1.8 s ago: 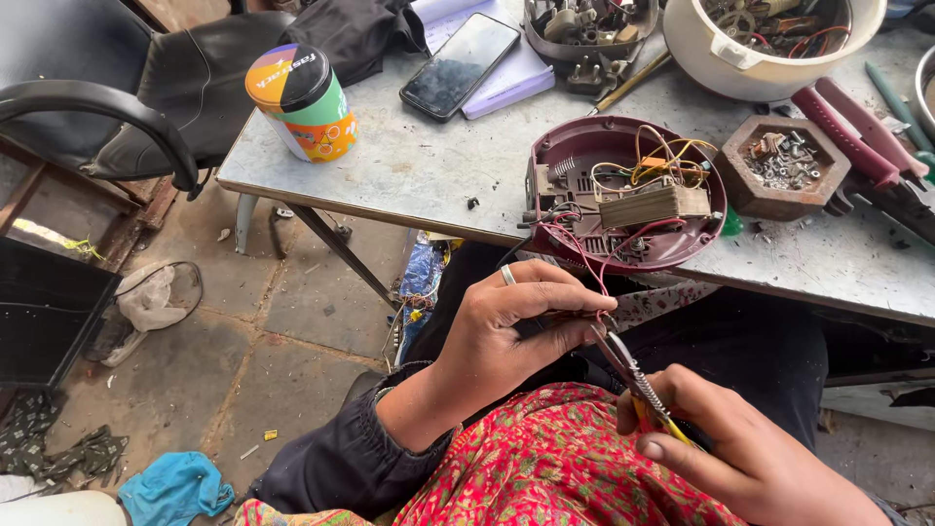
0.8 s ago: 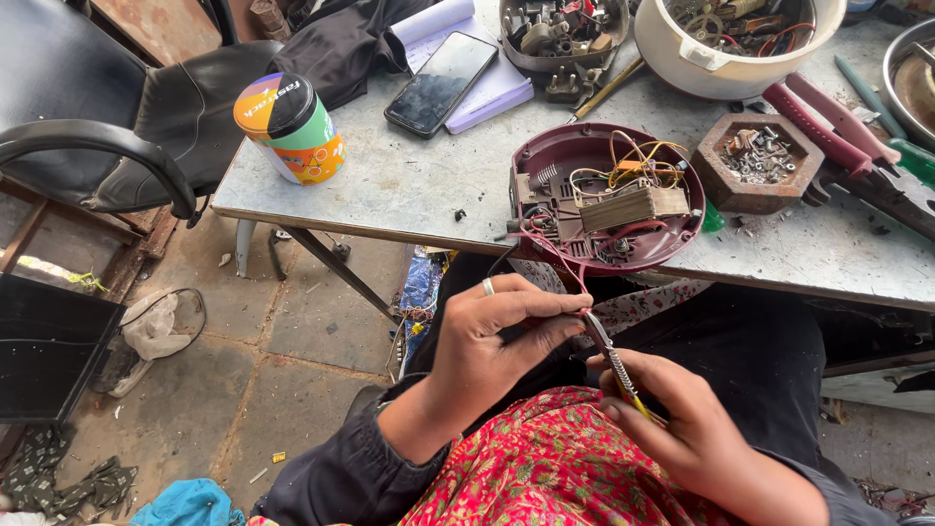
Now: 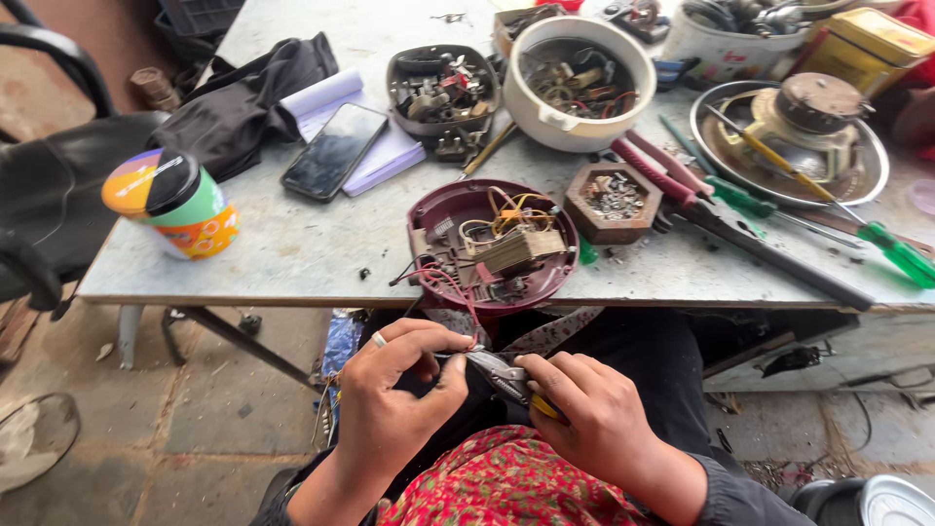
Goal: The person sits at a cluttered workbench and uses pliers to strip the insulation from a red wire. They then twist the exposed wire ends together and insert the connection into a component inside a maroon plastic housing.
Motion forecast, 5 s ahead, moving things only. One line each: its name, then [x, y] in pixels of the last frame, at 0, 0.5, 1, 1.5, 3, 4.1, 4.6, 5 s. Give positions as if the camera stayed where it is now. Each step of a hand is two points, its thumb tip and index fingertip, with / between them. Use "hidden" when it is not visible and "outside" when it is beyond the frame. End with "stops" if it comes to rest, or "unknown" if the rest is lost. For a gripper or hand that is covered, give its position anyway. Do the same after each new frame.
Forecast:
wire stripper pliers with yellow and red handles: [523, 389] [519, 388] [509, 403] [504, 390] [536, 390] [462, 438] [448, 437] [447, 437]
black cable with red wires: [462, 301] [458, 293] [457, 298] [453, 298] [467, 312] [412, 350] [402, 359] [415, 353]
left hand: [456, 360]/[462, 337] [452, 355]/[459, 336] [451, 360]/[456, 345] [441, 352]/[450, 338] [463, 353]/[456, 338] [372, 422]/[391, 405] [380, 443]/[380, 418] unknown
right hand: [536, 407]/[523, 357] [529, 404]/[521, 353] [518, 422]/[501, 376] [518, 420]/[500, 373] [529, 423]/[512, 387] [467, 482]/[436, 453] [441, 478]/[423, 457] [454, 471]/[428, 443]

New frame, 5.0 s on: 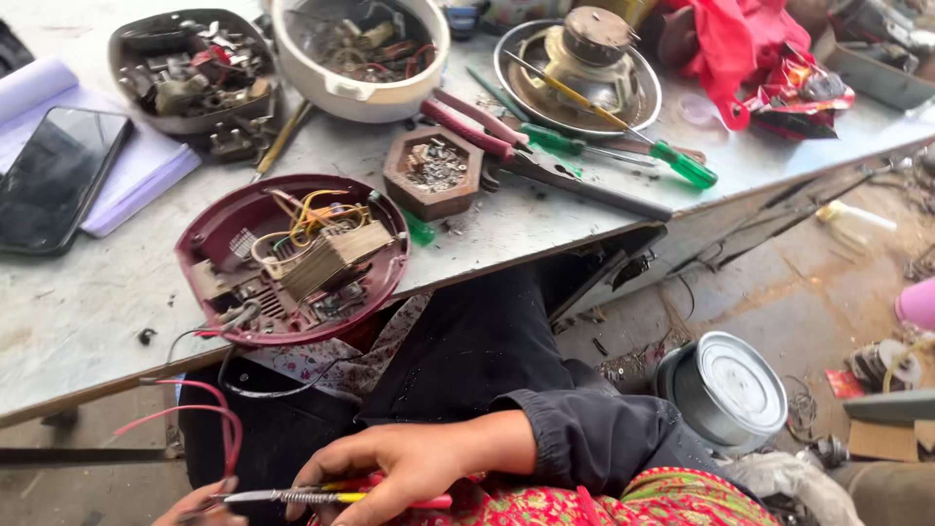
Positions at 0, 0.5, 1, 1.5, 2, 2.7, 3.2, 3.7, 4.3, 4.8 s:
wire stripper pliers with yellow and red handles: [321, 495] [354, 473] [345, 459] [351, 461] [342, 475] [335, 481] [359, 459] [380, 444] [377, 459] [396, 469]
black cable with red wires: [267, 405] [286, 389] [264, 392] [283, 385] [271, 394] [271, 394] [284, 396] [230, 356] [242, 311] [242, 311]
right hand: outside/[301, 510] [351, 515]/[320, 469] [346, 495]/[320, 468] [354, 500]/[326, 478] [334, 511]/[313, 483] [330, 518]/[302, 468] [347, 491]/[330, 472] [369, 475]/[349, 452] [377, 494]/[334, 487] [375, 505]/[356, 482]

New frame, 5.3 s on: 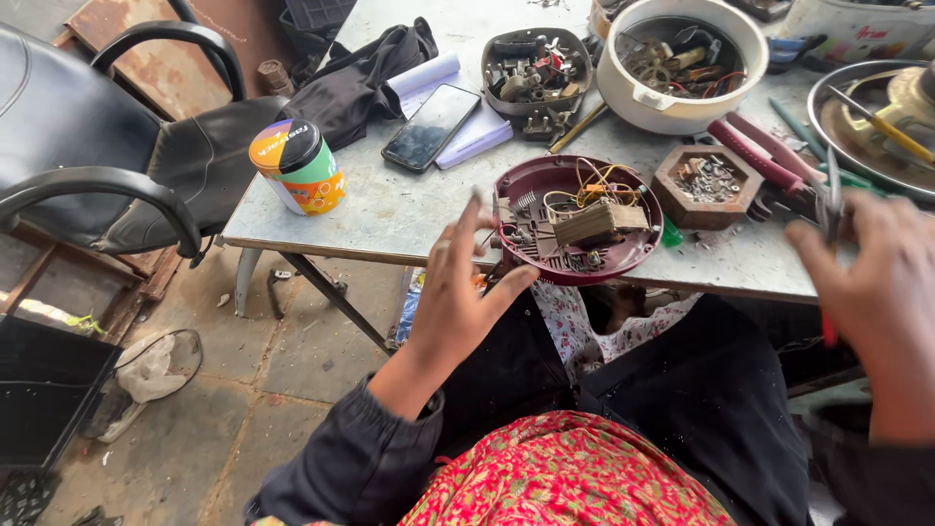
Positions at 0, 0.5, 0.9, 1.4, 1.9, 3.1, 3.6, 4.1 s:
wire stripper pliers with yellow and red handles: [831, 234] [774, 148] [754, 159] stops
round maroon plastic housing with transformer: [577, 218] [577, 218] [594, 211] [592, 219] [587, 220] [598, 232] [601, 241] [602, 239]
black cable with red wires: [497, 237] [515, 218] [508, 252] [510, 274] [525, 295] [584, 260] [591, 280] [574, 285]
left hand: [532, 274]/[479, 195] [533, 214]/[521, 207] [535, 257]/[514, 222] [513, 273]/[506, 257] [510, 288]/[513, 280] [555, 250]/[554, 250] [555, 258]/[568, 262] [552, 253]/[572, 242]
right hand: [787, 238]/[828, 220] [732, 159]/[758, 130] [549, 247]/[542, 212] [563, 278]/[565, 246] [570, 263]/[566, 237] [612, 260]/[600, 235] [614, 283]/[601, 257] [602, 282]/[584, 254]

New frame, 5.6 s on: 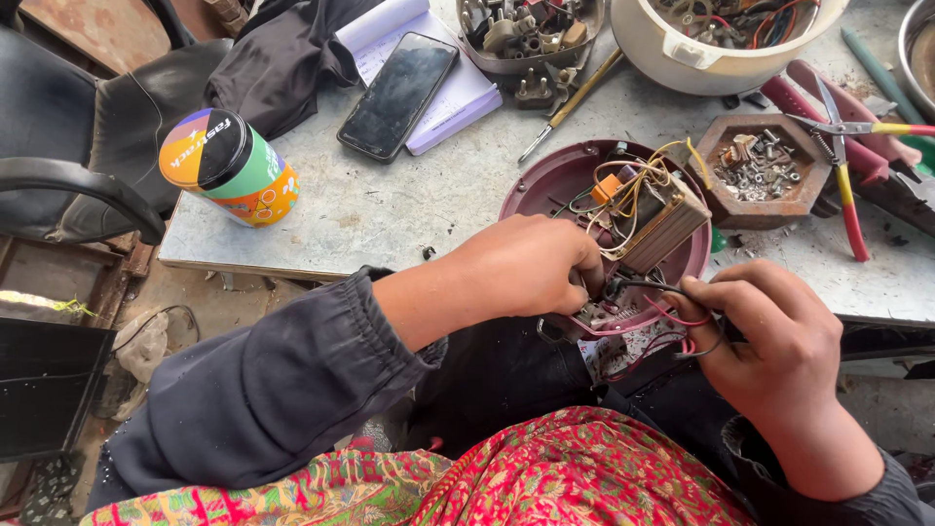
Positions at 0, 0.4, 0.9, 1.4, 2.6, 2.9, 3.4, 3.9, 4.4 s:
round maroon plastic housing with transformer: [606, 237] [607, 236] [608, 231] [603, 232] [598, 232] [602, 229] [616, 216] [598, 215] [597, 218]
black cable with red wires: [666, 297] [650, 295] [621, 298] [594, 281] [661, 249] [683, 252] [706, 231] [692, 241] [694, 245]
left hand: [567, 302]/[587, 287] [577, 295]/[584, 275] [581, 292]/[578, 274] [579, 276]/[590, 266] [608, 293]/[615, 259] [630, 300]/[618, 262] [652, 271]/[644, 223] [633, 270]/[644, 234] [647, 266]/[643, 241]
right hand: [673, 297]/[689, 285] [651, 299]/[671, 296] [647, 317]/[636, 291] [616, 301]/[616, 291] [686, 236]/[683, 191] [705, 262]/[702, 214] [738, 228]/[742, 229] [731, 247]/[730, 229] [743, 253]/[744, 234]

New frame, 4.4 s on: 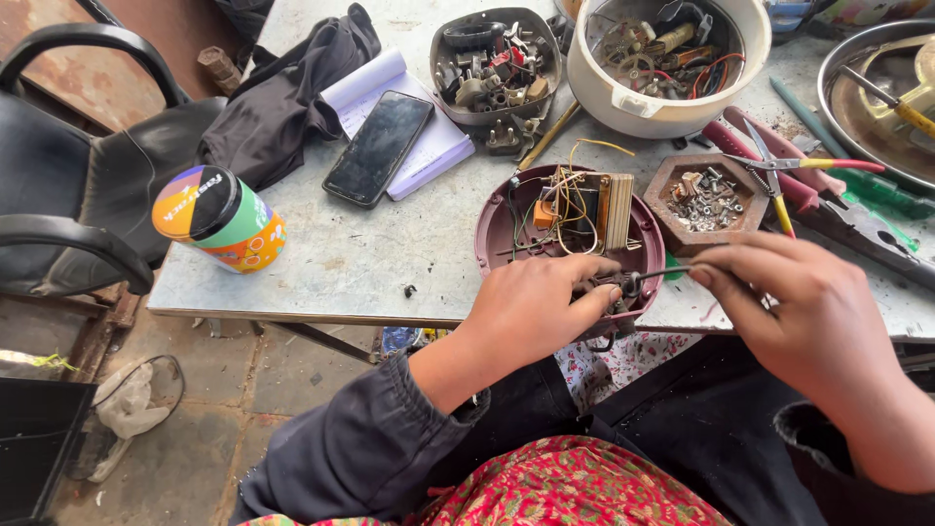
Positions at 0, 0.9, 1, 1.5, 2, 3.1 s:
round maroon plastic housing with transformer: [570, 251] [553, 277] [553, 279] [555, 267] [557, 256] [557, 256]
black cable with red wires: [657, 273] [640, 284] [639, 283] [623, 285] [618, 296] [607, 283]
left hand: [616, 294]/[613, 271] [560, 389]/[570, 357] [556, 392]/[569, 361] [573, 372]/[576, 344] [586, 313]/[607, 273] [572, 314]/[573, 274]
right hand: [700, 279]/[700, 262] [661, 276]/[667, 265] [657, 275]/[665, 263] [657, 288]/[656, 268] [652, 312]/[651, 288] [638, 302]/[637, 284]

